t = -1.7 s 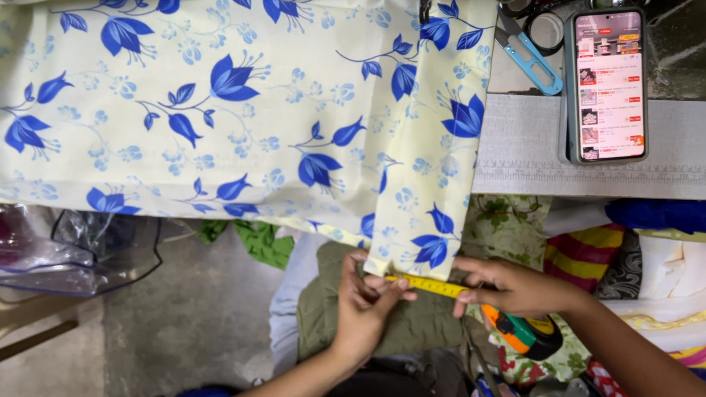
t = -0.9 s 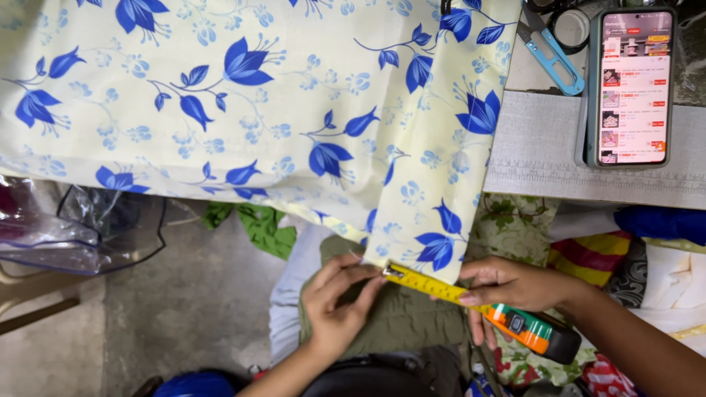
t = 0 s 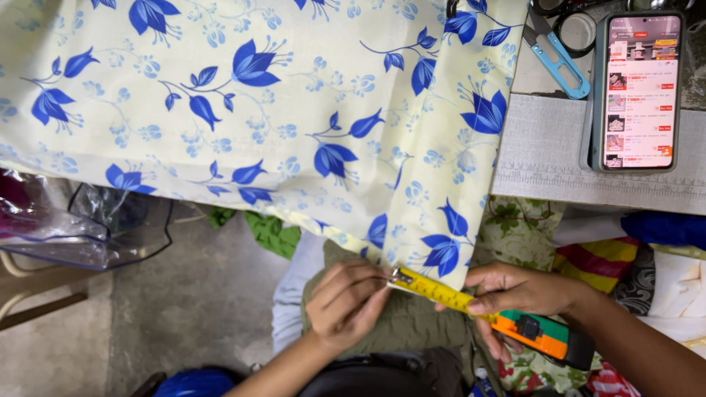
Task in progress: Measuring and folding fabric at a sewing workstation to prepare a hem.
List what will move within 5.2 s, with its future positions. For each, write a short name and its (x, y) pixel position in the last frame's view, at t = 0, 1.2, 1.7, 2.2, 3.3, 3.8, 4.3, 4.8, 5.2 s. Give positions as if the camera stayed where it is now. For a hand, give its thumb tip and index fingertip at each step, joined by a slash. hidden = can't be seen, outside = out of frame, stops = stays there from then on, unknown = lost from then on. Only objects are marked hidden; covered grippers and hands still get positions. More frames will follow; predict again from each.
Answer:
cream fabric with blue flowers: (271, 105) (274, 101) (273, 101) (277, 92) (281, 85) (287, 83) stops
orange, green and black tape measure: (541, 335) (536, 332) (536, 326) (545, 330) outside outside stops
left hand: (391, 286)/(383, 283) (396, 282)/(372, 257) (397, 281)/(385, 254) (409, 272)/(406, 262) (402, 264)/(397, 249) (403, 265)/(400, 263) (403, 264)/(398, 270) (400, 270)/(370, 277) (401, 276)/(368, 291)
right hand: (472, 310)/(437, 314) (467, 303)/(438, 303) (469, 303)/(440, 308) (469, 300)/(444, 305) outside (686, 132)/(654, 110) (705, 171)/(639, 136) (695, 59)/(686, 35) (700, 158)/(704, 136)

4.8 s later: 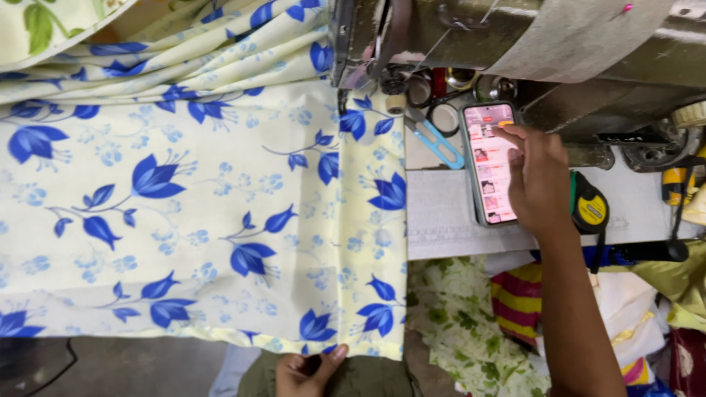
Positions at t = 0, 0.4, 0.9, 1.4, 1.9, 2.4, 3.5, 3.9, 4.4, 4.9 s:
cream fabric with blue flowers: (201, 185) (199, 188) (213, 189) stops
left hand: (341, 350)/(312, 365) (341, 359)/(310, 385) (345, 353)/(314, 389) (346, 355)/(324, 388) (347, 356)/(335, 376) (346, 352)/(340, 347) (346, 355)/(342, 368) (348, 353)/(338, 371) (348, 352)/(336, 375) (347, 354)/(338, 367)
right hand: (517, 150)/(509, 131) (538, 227)/(540, 205) (542, 244)/(505, 215) (562, 235)/(565, 190) (557, 233)/(552, 197) (549, 237)/(533, 184) (565, 216)/(542, 193) (527, 230)/(495, 191) (532, 226)/(509, 170) (541, 213)/(520, 167)

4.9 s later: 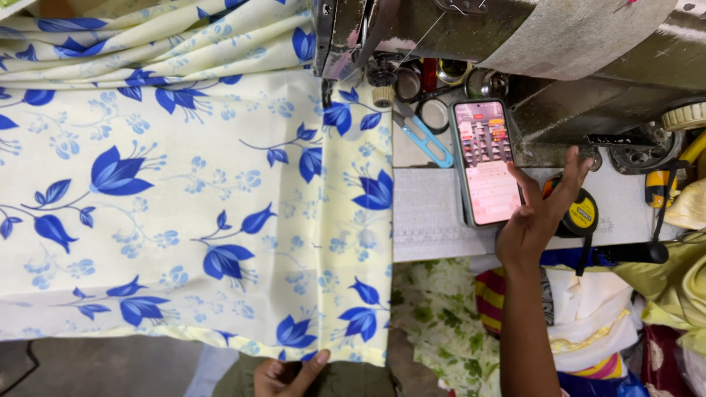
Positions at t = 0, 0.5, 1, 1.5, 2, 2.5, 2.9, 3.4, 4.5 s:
cream fabric with blue flowers: (185, 183) (186, 183) (187, 184) (187, 182) (188, 184) (169, 200) (143, 216) (137, 223) (144, 225)
left hand: (328, 357)/(317, 371) (327, 357)/(313, 379) (327, 357)/(316, 380) (327, 359)/(319, 351) (329, 365)/(304, 363) (341, 378)/(331, 356) (326, 384)/(328, 377) outside (341, 233)/(369, 232)
right hand: (530, 213)/(508, 165) (537, 223)/(503, 186) (543, 230)/(549, 180) (573, 220)/(580, 192) (544, 269)/(554, 232) outside/(349, 384) (340, 396)/(343, 384) (349, 393)/(349, 388) outside/(365, 391)

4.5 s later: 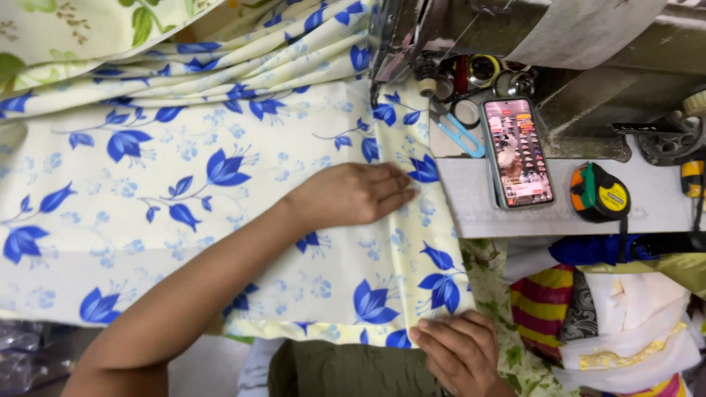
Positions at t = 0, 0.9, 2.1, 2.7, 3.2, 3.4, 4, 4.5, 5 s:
cream fabric with blue flowers: (245, 182) (234, 173) (242, 184) (248, 182) (252, 180) (249, 181) (249, 184) (247, 180) (254, 172)
left hand: (390, 199)/(415, 195) (259, 118)/(251, 89) (424, 328)/(424, 329) (424, 303)/(430, 293) (413, 324)/(428, 312) (423, 330)/(425, 320) (424, 335)/(423, 330) (413, 366)/(412, 340) (413, 338)/(408, 323)
right hand: (420, 341)/(412, 329) (401, 340)/(393, 320) (454, 315)/(501, 301) (470, 312)/(482, 296) (462, 314)/(450, 301) (456, 320)/(443, 307) (430, 325)/(431, 318) (425, 342)/(425, 331) (418, 346)/(423, 326)

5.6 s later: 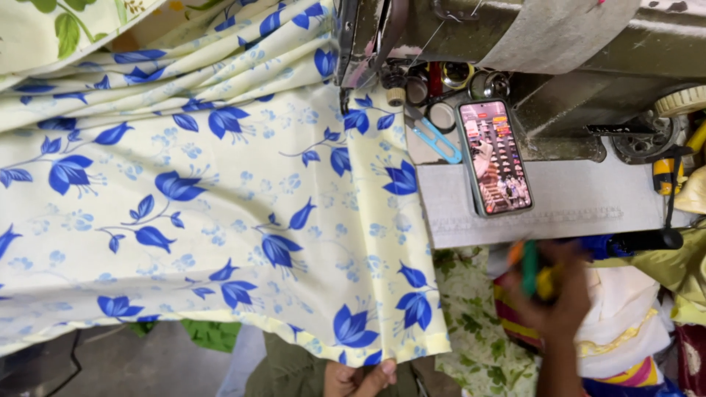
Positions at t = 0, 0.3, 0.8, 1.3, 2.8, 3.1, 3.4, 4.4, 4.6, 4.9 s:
orange, green and black tape measure: (537, 271) (413, 375) (439, 362) (468, 395) (517, 352) (556, 288) (593, 225) (589, 205) stops
left hand: (394, 359)/(394, 363) (393, 363)/(391, 362) (390, 355)/(388, 377) (376, 353)/(376, 375) (377, 365)/(379, 352) (381, 363)/(379, 341) (380, 358)/(376, 333) (380, 348)/(361, 316) (380, 344)/(365, 323) (380, 342)/(359, 311)
right hand: (503, 275)/(533, 247) (389, 375)/(415, 325) (415, 363)/(432, 322) (437, 374)/(453, 382) (459, 337)/(493, 356) (535, 248)/(530, 259) (587, 171)/(613, 166) (530, 197)/(509, 189) (522, 201)/(505, 176) (511, 214)/(490, 169)

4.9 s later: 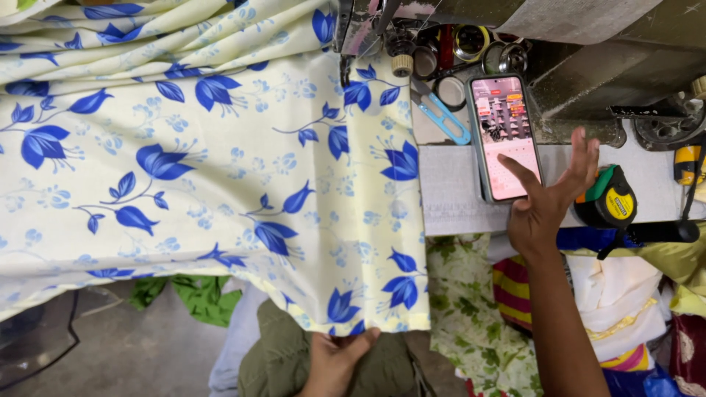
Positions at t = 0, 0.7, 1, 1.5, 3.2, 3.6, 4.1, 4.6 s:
cream fabric with blue flowers: (210, 165) (210, 166) (207, 165) (202, 167) (210, 131) (203, 95) (195, 88) (194, 67)
left hand: (375, 330)/(355, 297) (375, 332)/(353, 298) (379, 335)/(359, 299) (374, 354)/(370, 322) (322, 175)/(362, 129) (312, 143)/(341, 87) (336, 42)/(339, 28) (333, 33)/(334, 31)
right hand: (523, 205)/(503, 154) (543, 198)/(546, 142) (400, 357)/(427, 320) (385, 358)/(372, 334) (370, 296)/(362, 272) (360, 262)/(355, 240) (363, 211)/(358, 199) (358, 170)/(352, 162)

